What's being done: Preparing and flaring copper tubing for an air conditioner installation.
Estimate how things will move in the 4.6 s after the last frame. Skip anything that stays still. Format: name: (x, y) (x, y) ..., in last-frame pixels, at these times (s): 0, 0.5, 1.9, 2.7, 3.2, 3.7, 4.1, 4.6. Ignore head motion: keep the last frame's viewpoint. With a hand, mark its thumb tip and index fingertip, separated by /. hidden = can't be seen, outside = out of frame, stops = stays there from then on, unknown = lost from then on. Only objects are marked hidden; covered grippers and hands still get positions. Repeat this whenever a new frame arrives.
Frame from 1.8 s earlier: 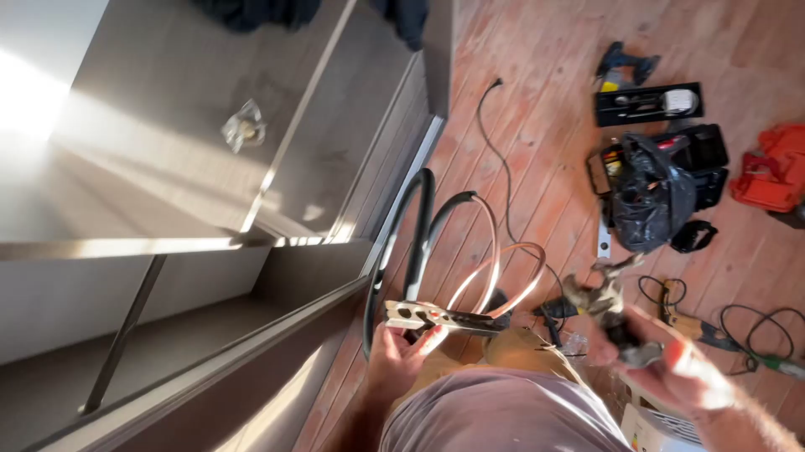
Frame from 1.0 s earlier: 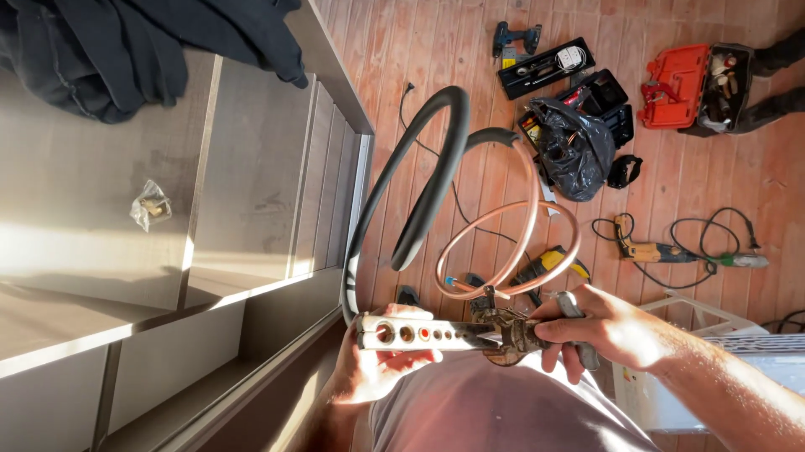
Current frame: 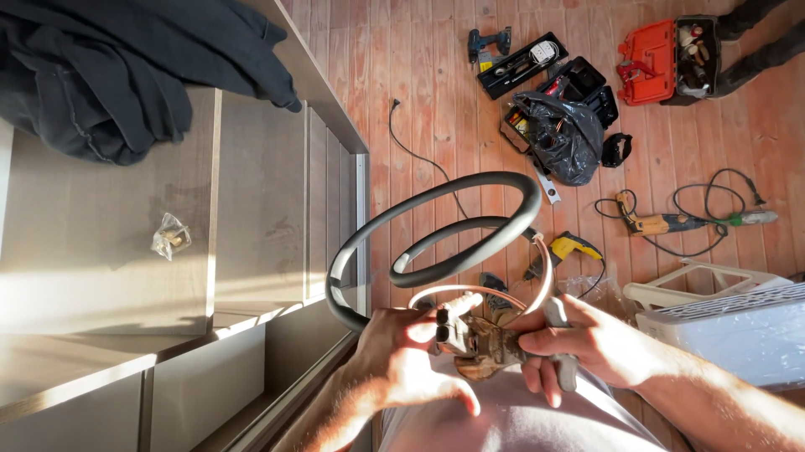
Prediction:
coiled copper tubing with black insulation: (455, 264) (459, 277) (506, 273) (483, 274) (479, 275) (481, 280) stops
metal flaring bar with holes: (455, 335) (497, 341) (541, 354) (533, 370) (530, 367) (534, 372) (537, 368) (554, 377)
flaring yoke with T-handle: (497, 348) (533, 354) (574, 362) (570, 367) (571, 359) (579, 361) (565, 360) (581, 366)
left hand: (483, 408)/(479, 299) (495, 374)/(484, 325) (535, 388)/(551, 308) (540, 403)/(536, 321) (535, 397)/(535, 320) (540, 391)/(547, 326) (549, 391)/(550, 326) (556, 381)/(554, 330)
right hand: (530, 340)/(504, 332) (574, 347)/(530, 355) (615, 365)/(558, 353) (628, 345)/(612, 285) (641, 368)/(621, 333) (645, 365)/(637, 346) (639, 353)/(612, 304) (634, 367)/(619, 337)

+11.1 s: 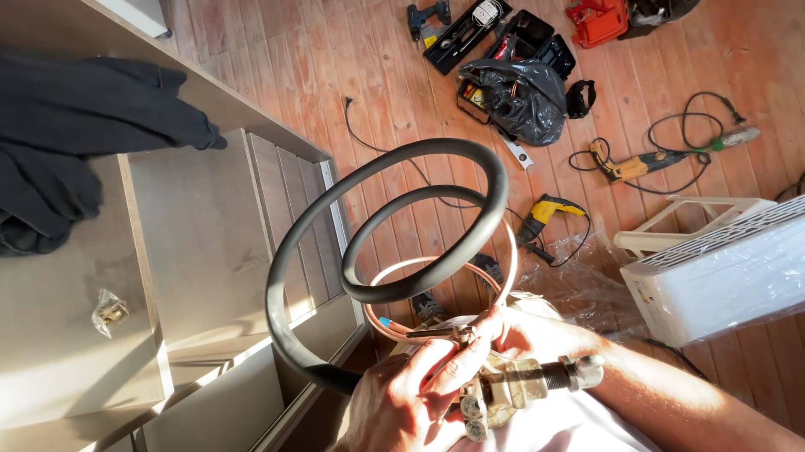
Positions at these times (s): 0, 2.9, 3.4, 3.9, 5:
coiled copper tubing with black insulation: (400, 289) hidden hidden (420, 283) (478, 185)
metal flaring bar with holes: (474, 404) hidden hidden (466, 413) (468, 298)
flaring yoke with T-handle: (518, 383) (547, 413) (545, 409) (511, 396) (499, 354)
right hand: (501, 366)/(473, 361) (443, 381)/(441, 386) (501, 349)/(481, 344) (489, 345)/(519, 339) (566, 339)/(539, 269)

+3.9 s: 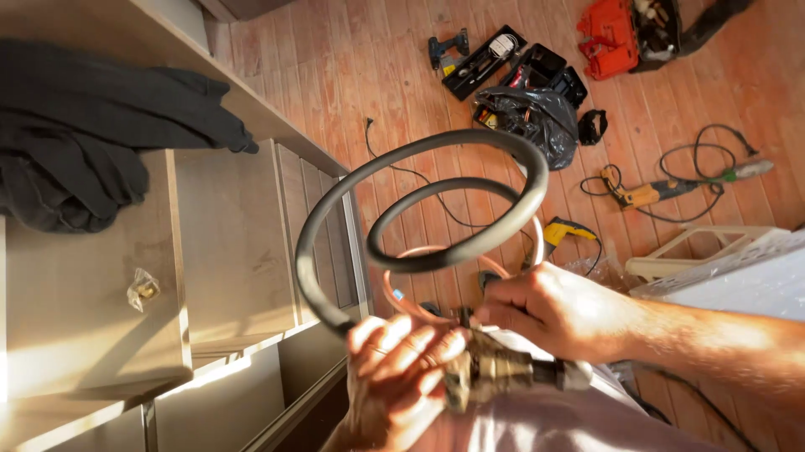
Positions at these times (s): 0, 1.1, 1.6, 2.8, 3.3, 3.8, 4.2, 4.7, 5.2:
coiled copper tubing with black insulation: (421, 262) (475, 181) (467, 180) hidden hidden (413, 191) (397, 229) (429, 247) (449, 239)
metal flaring bar with holes: (457, 377) (464, 280) (483, 286) hidden hidden (407, 315) (475, 359) (506, 349) (559, 348)
flaring yoke with T-handle: (501, 372) (487, 321) (494, 339) (360, 300) (429, 323) (383, 348) (446, 391) (476, 385) (523, 387)
left hand: (438, 410)/(406, 386) (458, 351)/(467, 273) (481, 366)/(477, 280) unknown
right hand: (483, 331)/(512, 329) (540, 297)/(518, 239) (571, 280)/(515, 270) (463, 305)/(414, 242) (392, 302)/(362, 242) (522, 284)/(454, 264) (489, 304)/(458, 329) (519, 294)/(496, 330) (517, 264)/(527, 322)

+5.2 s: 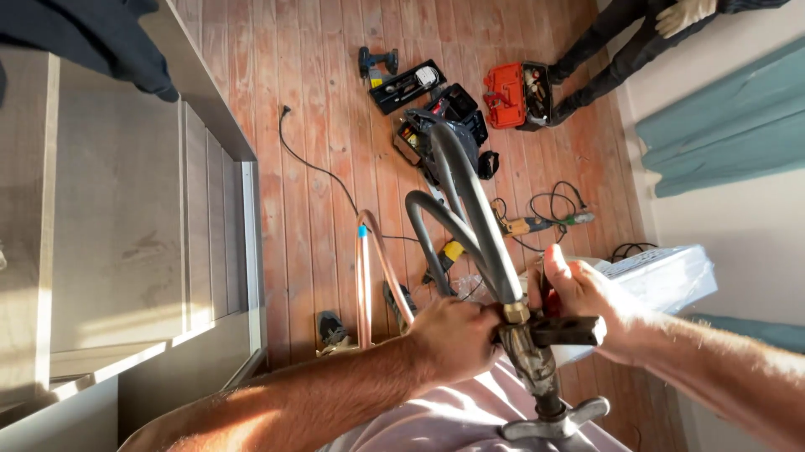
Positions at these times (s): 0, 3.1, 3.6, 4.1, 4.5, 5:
coiled copper tubing with black insulation: (450, 229) hidden hidden (352, 203) (354, 199) (380, 191)
metal flaring bar with holes: (556, 331) hidden hidden (367, 315) (391, 298) (401, 288)
flaring yoke with T-handle: (535, 367) (494, 303) (470, 307) (431, 312) (446, 299) (456, 290)
right hand: (551, 249)/(544, 305) (550, 283)/(550, 295) (526, 285)/(527, 322) (521, 301)/(514, 335) (526, 303)/(524, 278) (528, 307)/(525, 283)

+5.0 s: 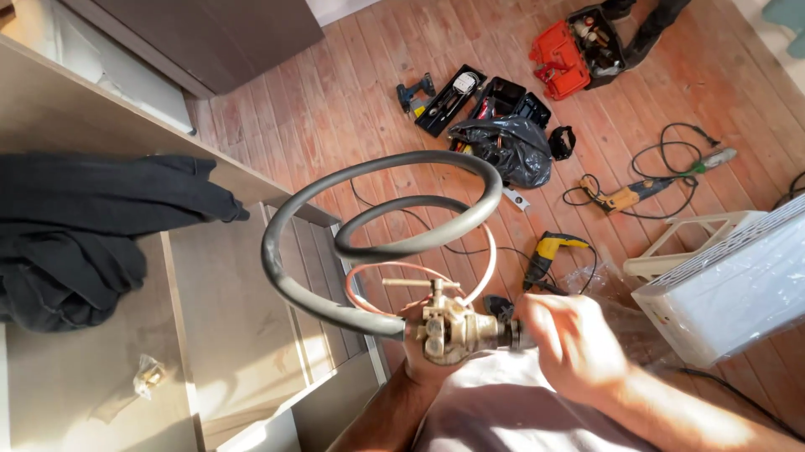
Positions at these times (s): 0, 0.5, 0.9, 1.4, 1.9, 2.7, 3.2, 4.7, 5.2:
coiled copper tubing with black insulation: (392, 250) (395, 261) (386, 249) (395, 251) (410, 258) (417, 241) (390, 243) (363, 245) (384, 229)
metal flaring bar with holes: (435, 333) (424, 320) (459, 328) (447, 317) (429, 320) (449, 331) (455, 330) (400, 346) (444, 281)
flaring yoke with T-handle: (473, 331) (465, 328) (491, 325) (489, 321) (479, 335) (505, 344) (503, 328) (463, 346) (487, 291)
left hand: (435, 376)/(444, 358) (450, 319)/(450, 301) (473, 325)/(444, 299) (484, 322)/(450, 300) (475, 336)/(466, 307) (507, 337)/(480, 304) (500, 325)/(478, 298) (462, 325)/(451, 304) (489, 290)/(457, 267)
right hand: (533, 344)/(524, 320) (523, 381)/(523, 309) (541, 325)/(558, 274) (546, 325)/(550, 309) (552, 377)/(554, 333) (570, 377)/(575, 328) (577, 374)/(594, 290) (562, 393)/(559, 325) (542, 286)/(568, 270)

